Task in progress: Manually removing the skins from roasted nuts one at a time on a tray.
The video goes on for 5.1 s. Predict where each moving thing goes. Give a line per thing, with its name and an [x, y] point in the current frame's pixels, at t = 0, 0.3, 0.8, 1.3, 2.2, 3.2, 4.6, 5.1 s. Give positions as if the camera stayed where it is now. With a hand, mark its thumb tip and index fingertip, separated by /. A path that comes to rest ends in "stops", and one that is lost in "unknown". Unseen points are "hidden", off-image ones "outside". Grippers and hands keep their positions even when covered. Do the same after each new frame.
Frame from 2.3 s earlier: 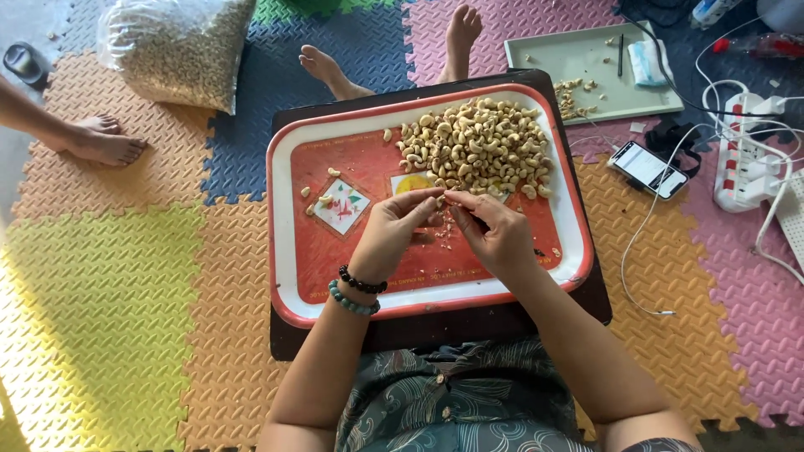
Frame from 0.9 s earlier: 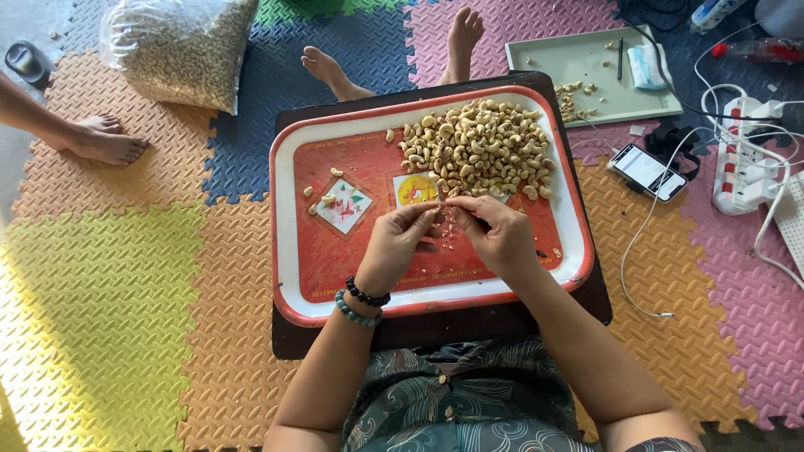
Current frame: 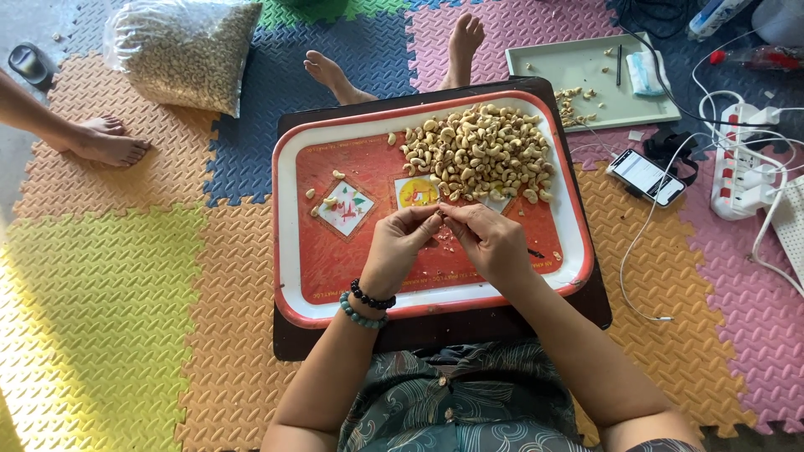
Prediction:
cashew nut: [440, 212] [441, 211] [445, 218] [439, 208] [444, 212] [381, 194] stops
left hand: [439, 218]/[440, 208] [439, 216]/[442, 210] [440, 221]/[444, 219] [437, 215]/[438, 204] [447, 222]/[441, 213] [424, 204]/[427, 200] [438, 217]/[436, 195] [438, 218]/[439, 201]
right hand: [444, 217]/[439, 209] [444, 218]/[441, 211] [448, 220]/[447, 211] [446, 217]/[445, 197] [459, 206]/[454, 197] [464, 202]/[460, 195] [447, 218]/[447, 205] [448, 216]/[444, 201]

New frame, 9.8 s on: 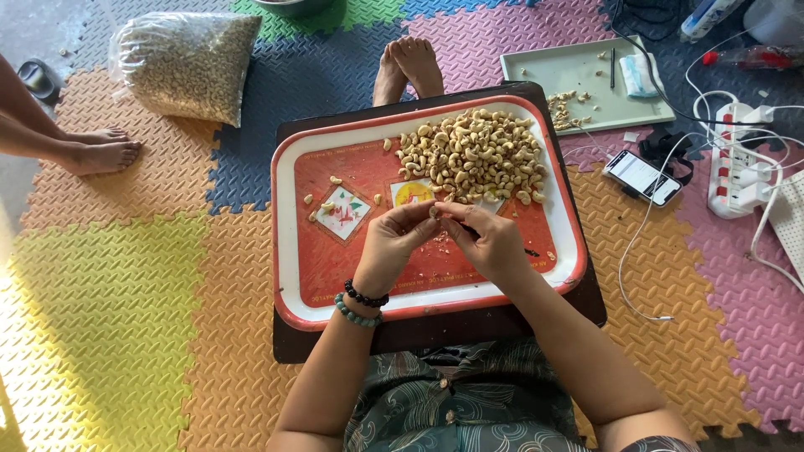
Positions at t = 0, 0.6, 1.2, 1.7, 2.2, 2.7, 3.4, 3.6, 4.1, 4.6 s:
left hand: [433, 222]/[433, 202] [435, 221]/[433, 202] [434, 221]/[433, 204] [434, 219]/[432, 201] [426, 212]/[430, 202] [428, 212]/[430, 204] [421, 208]/[430, 205] [420, 208]/[429, 205] [420, 208]/[428, 205] [431, 215]/[436, 205]
right hand: [440, 218]/[435, 200] [442, 221]/[438, 207] [451, 218]/[439, 207] [445, 220]/[437, 209] [445, 221]/[439, 212] [442, 221]/[437, 215] [445, 221]/[435, 215] [442, 226]/[434, 218] [440, 226]/[436, 214] [443, 218]/[437, 210]

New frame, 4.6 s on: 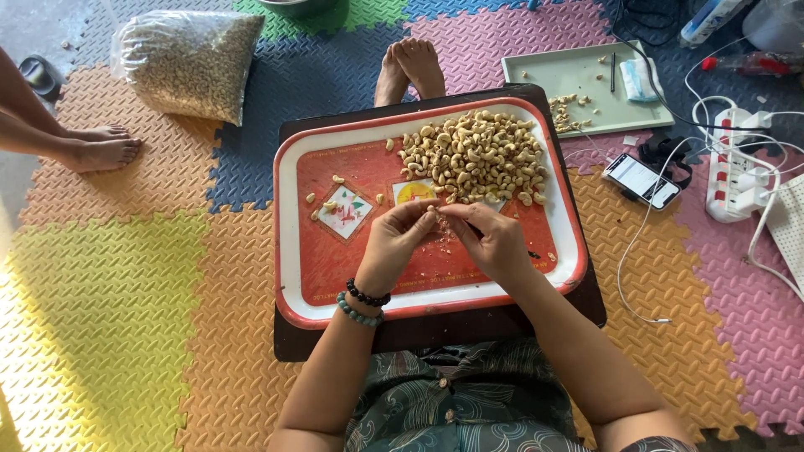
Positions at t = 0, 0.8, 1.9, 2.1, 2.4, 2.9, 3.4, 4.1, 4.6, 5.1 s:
small black peeling knife: [482, 234] [490, 230] [492, 232] [488, 233] [505, 229] [501, 222] [477, 215] [480, 225] stops
cashew nut: [432, 210] [434, 208] [435, 211] [434, 210] [413, 206] [361, 203] stops
left hand: [433, 213]/[438, 202] [440, 215]/[428, 205] [440, 221]/[434, 215] [438, 217]/[433, 213] [412, 204]/[408, 201] [429, 214]/[427, 196] [442, 224]/[444, 207] [435, 209]/[426, 201] [440, 215]/[434, 207] [440, 215]/[435, 207]
right hand: [445, 216]/[439, 207] [457, 208]/[450, 198] [451, 215]/[443, 206] [447, 219]/[439, 208] [470, 199]/[464, 185] [453, 217]/[447, 180] [446, 218]/[450, 184] [447, 213]/[443, 195] [447, 209]/[440, 200] [445, 212]/[440, 203]

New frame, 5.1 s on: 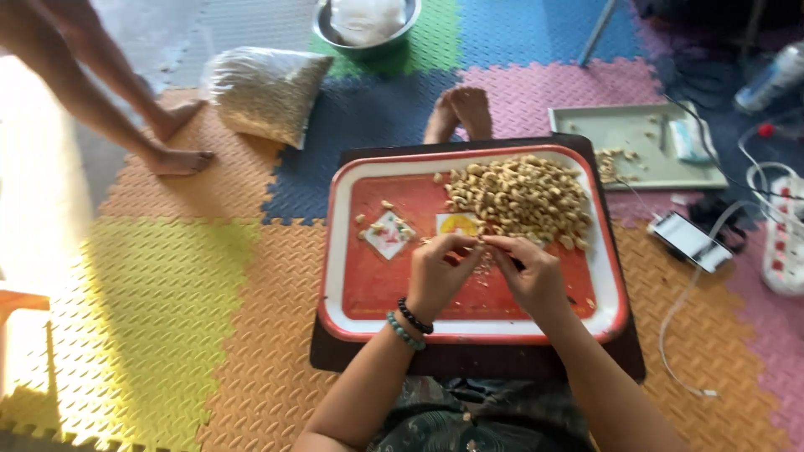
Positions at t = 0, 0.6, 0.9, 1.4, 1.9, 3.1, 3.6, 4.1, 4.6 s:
small black peeling knife: [520, 264] [521, 266] [521, 259] [520, 263] [520, 266] [522, 268] [521, 269] [528, 264] [555, 270]
right hand: [486, 248]/[482, 239] [491, 251]/[486, 241] [497, 244]/[491, 229] [489, 246]/[485, 233] [489, 247]/[486, 234] [489, 247]/[484, 238] [489, 250]/[485, 239] [497, 244]/[493, 231] [511, 252]/[507, 220]

